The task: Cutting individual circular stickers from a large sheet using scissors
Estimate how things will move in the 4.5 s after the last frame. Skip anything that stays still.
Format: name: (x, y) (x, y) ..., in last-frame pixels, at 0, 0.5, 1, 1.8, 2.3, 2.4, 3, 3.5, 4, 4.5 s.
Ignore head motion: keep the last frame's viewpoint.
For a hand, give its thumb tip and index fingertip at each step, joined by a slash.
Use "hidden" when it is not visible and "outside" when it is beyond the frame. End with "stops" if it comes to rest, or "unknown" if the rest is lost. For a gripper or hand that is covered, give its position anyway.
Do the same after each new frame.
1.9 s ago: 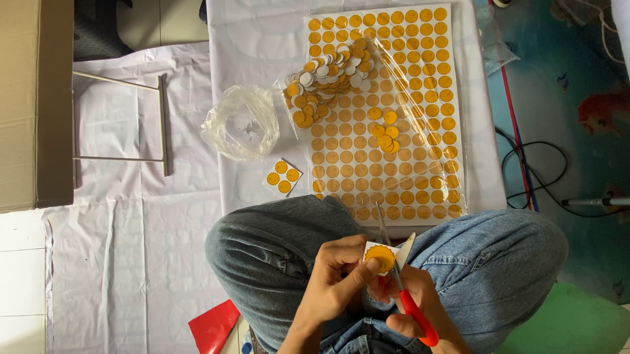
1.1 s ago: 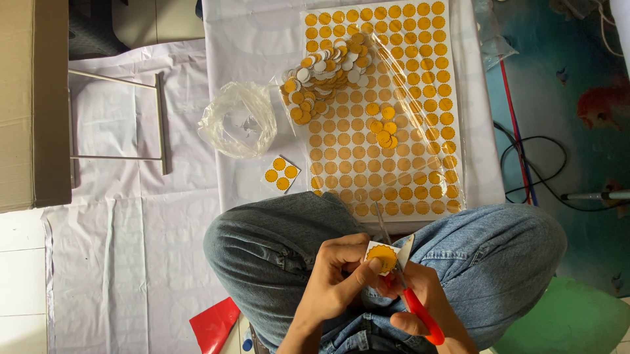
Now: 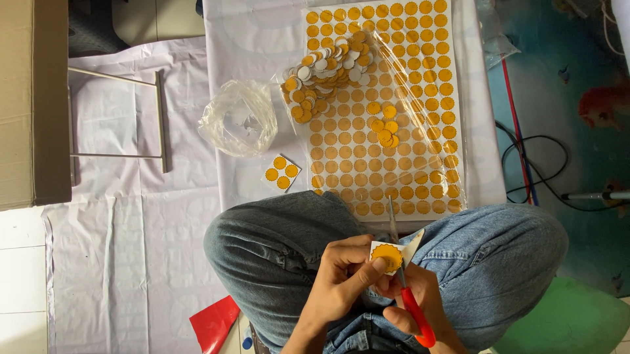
single yellow sticker on white paper square: (387, 258) (378, 259) (377, 252) (380, 260) (383, 258) (382, 256) (382, 251) (376, 249) stops
left hand: (385, 260)/(387, 289) (373, 257)/(372, 283) (383, 258)/(368, 275) (383, 266)/(354, 288) (386, 265)/(368, 281) (386, 263)/(366, 280) (384, 256)/(372, 275) (377, 252)/(358, 273) (374, 247)/(343, 268) (376, 247)/(350, 270)
right hand: (386, 309)/(390, 292) (380, 312)/(378, 290) (373, 301)/(369, 268) (390, 334)/(372, 283) (394, 330)/(379, 291) (391, 325)/(379, 287) (391, 318)/(378, 275) (386, 315)/(381, 286) (388, 312)/(379, 284) (397, 321)/(376, 283)

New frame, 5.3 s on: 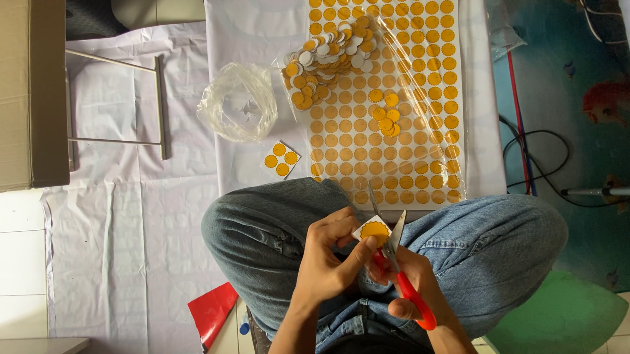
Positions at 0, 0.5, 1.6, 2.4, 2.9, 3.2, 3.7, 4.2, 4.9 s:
right hand: (396, 308)/(378, 275) (395, 306)/(377, 275) (395, 309)/(371, 270) (391, 304)/(378, 277) (386, 299)/(380, 280) (384, 298)/(379, 278) (384, 298)/(381, 279) (384, 295)/(376, 274) (374, 286)/(376, 275)

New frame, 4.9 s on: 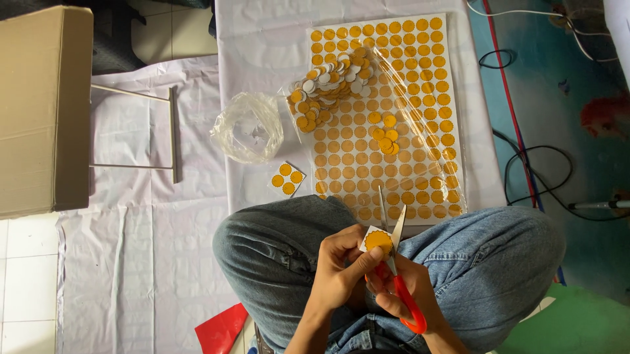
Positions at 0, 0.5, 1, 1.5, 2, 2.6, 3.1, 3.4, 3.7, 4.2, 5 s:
red-handled scissors: (395, 271) (378, 276) (366, 284) (357, 284) (365, 296) (366, 288) (378, 286) (382, 288) (383, 291) (382, 290) (387, 283)
single yellow sticker on white paper square: (378, 242) (358, 242) (341, 247) (330, 249) (343, 259) (344, 253) (356, 252) (360, 253) (362, 256) (360, 255) (364, 248)
left hand: (381, 247)/(370, 267) (357, 248)/(347, 263) (307, 243)/(330, 259) (334, 259)/(337, 274) (346, 269)/(350, 282) (346, 260)/(335, 281) (359, 259)/(358, 275) (364, 261)/(361, 278) (364, 263)/(362, 279) (364, 265)/(362, 279) (370, 256)/(370, 270)
right hand: (376, 294)/(378, 285) (362, 301)/(360, 286) (347, 310)/(339, 275) (338, 308)/(342, 293) (352, 334)/(347, 300) (353, 324)/(353, 300) (366, 321)/(355, 287) (370, 323)/(360, 289) (372, 325)/(369, 300) (369, 324)/(369, 301) (374, 314)/(369, 290)

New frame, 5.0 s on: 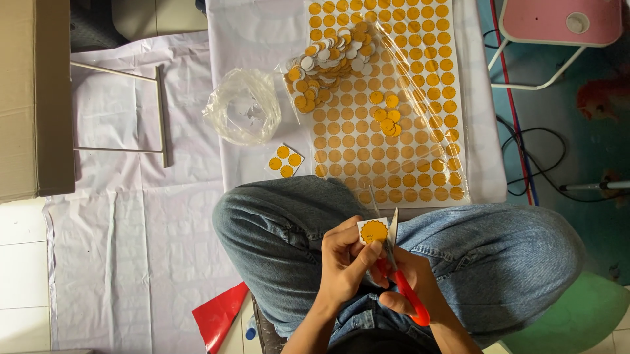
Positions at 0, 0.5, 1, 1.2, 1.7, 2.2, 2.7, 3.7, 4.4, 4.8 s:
left hand: (379, 239)/(378, 253) (359, 245)/(367, 252) (368, 224)/(360, 246) (367, 225)/(353, 247) (365, 224)/(354, 246) (360, 223)/(352, 247) (363, 224)/(354, 246) stops
right hand: (383, 298)/(375, 273) (393, 295)/(369, 253) (389, 293)/(376, 269) (390, 292)/(375, 266) (391, 293)/(376, 269) (379, 286)/(377, 270) (380, 285)/(379, 268) (384, 289)/(372, 267) (381, 285)/(381, 271) (379, 280)/(380, 269)

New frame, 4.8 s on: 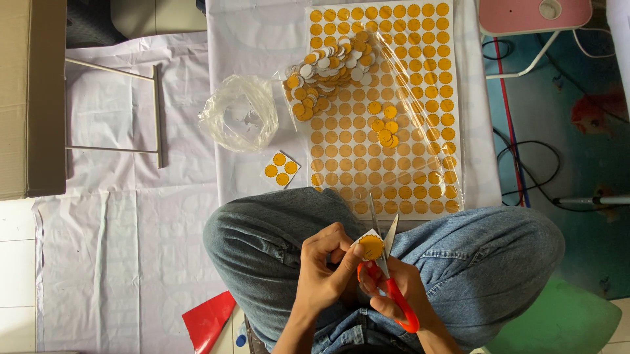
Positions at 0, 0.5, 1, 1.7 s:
left hand: (361, 243)/(349, 266) (364, 246)/(352, 269) (351, 232)/(345, 254) (370, 242)/(354, 258)
right hand: (371, 299)/(373, 285) (373, 299)/(372, 283) (369, 301)/(353, 266) (368, 298)/(370, 283)

